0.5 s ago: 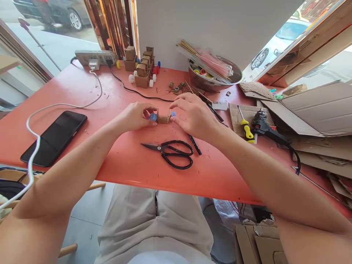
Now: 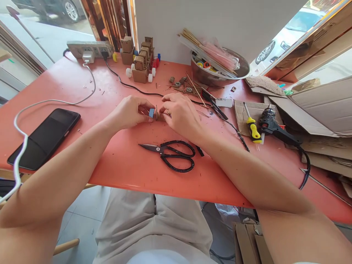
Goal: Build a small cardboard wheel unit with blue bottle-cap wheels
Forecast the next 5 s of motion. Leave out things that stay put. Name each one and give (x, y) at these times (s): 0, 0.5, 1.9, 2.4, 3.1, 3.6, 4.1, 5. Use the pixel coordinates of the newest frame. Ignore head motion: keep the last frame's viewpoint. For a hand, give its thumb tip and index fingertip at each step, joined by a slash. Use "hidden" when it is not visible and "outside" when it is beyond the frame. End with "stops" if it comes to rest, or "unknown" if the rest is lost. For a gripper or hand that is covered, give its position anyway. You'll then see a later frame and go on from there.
left hand: (151, 120)/(155, 113) (157, 121)/(149, 112) (151, 118)/(150, 110) (150, 118)/(150, 111) (149, 120)/(147, 111) (149, 119)/(147, 111) (156, 121)/(150, 111) (161, 118)/(153, 111)
right hand: (160, 111)/(155, 115) (157, 108)/(152, 116) (159, 115)/(156, 105) (175, 116)/(171, 108) (174, 115)/(168, 109) (161, 112)/(154, 115) (157, 111)/(153, 120) (163, 108)/(154, 117)

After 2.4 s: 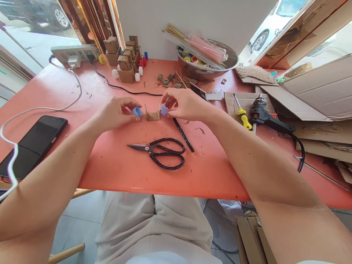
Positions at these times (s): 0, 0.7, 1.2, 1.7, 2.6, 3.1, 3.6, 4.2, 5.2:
cardboard wheel unit: (152, 115) (152, 115) (148, 116) (146, 114) (147, 111) (151, 113) (155, 109) (157, 107) (150, 115)
light blue bottle cap: (137, 112) (138, 114) (137, 113) (139, 113) (139, 110) (141, 108) (144, 106) (147, 103) (142, 112)
left hand: (139, 118)/(140, 111) (139, 120)/(137, 112) (139, 119)/(137, 111) (144, 120)/(138, 111) (147, 117)/(141, 111) (147, 113)/(142, 105) (147, 111)/(147, 103) (141, 103)/(138, 91) (144, 118)/(142, 111)
right hand: (166, 114)/(161, 107) (164, 113)/(158, 108) (150, 111)/(145, 115) (146, 111)/(143, 120) (151, 107)/(144, 117) (153, 110)/(147, 116) (150, 104)/(150, 111) (152, 103)/(152, 109) (149, 112)/(146, 118)

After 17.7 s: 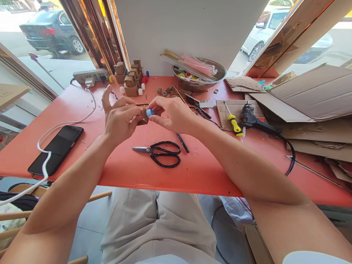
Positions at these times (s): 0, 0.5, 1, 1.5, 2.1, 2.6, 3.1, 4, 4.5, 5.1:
cardboard wheel unit: (142, 117) (143, 117) (143, 115) (145, 116) (144, 116) (144, 115) (151, 118) (145, 117) (138, 113) (147, 122)
light blue bottle cap: (150, 113) (150, 111) (156, 108) (152, 111) (150, 111) (150, 110) (153, 113) (150, 113) (144, 109) (154, 118)
left hand: (140, 113)/(141, 123) (139, 113)/(142, 122) (140, 111)/(142, 120) (144, 111)/(143, 120) (141, 111)/(141, 121) (141, 112)/(141, 120) (146, 115)/(150, 122) (143, 114)/(145, 121) (137, 110)/(137, 118) (147, 117)/(146, 126)
right hand: (148, 118)/(143, 112) (146, 115)/(146, 112) (152, 113)/(153, 105) (149, 117)/(150, 108) (149, 116)/(143, 110) (147, 117)/(143, 109) (151, 118)/(149, 111) (147, 119)/(143, 113) (165, 103)/(163, 89) (149, 122)/(149, 118)

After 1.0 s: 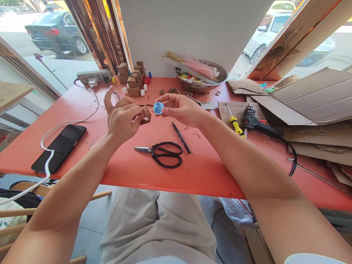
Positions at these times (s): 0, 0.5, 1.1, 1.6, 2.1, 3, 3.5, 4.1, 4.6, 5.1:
cardboard wheel unit: (145, 115) (148, 117) (146, 116) (146, 116) (153, 118) (148, 118) (140, 114) (150, 122) (151, 123) (148, 121)
light blue bottle cap: (158, 109) (155, 111) (153, 112) (152, 110) (155, 114) (153, 114) (147, 109) (156, 118) (158, 121) (155, 117)
left hand: (142, 111)/(144, 120) (146, 111)/(145, 121) (143, 112)/(143, 121) (144, 112)/(143, 121) (148, 116)/(152, 123) (145, 114)/(147, 122) (139, 110)/(140, 118) (150, 118)/(148, 127) (149, 120)/(149, 127) (146, 116)/(147, 125)
right hand: (155, 114)/(156, 105) (152, 118)/(152, 109) (151, 116)/(145, 110) (150, 118)/(146, 109) (154, 118)/(151, 111) (150, 119)/(145, 114) (167, 104)/(166, 90) (152, 123)/(151, 119) (158, 122)/(151, 121) (156, 125)/(147, 112)

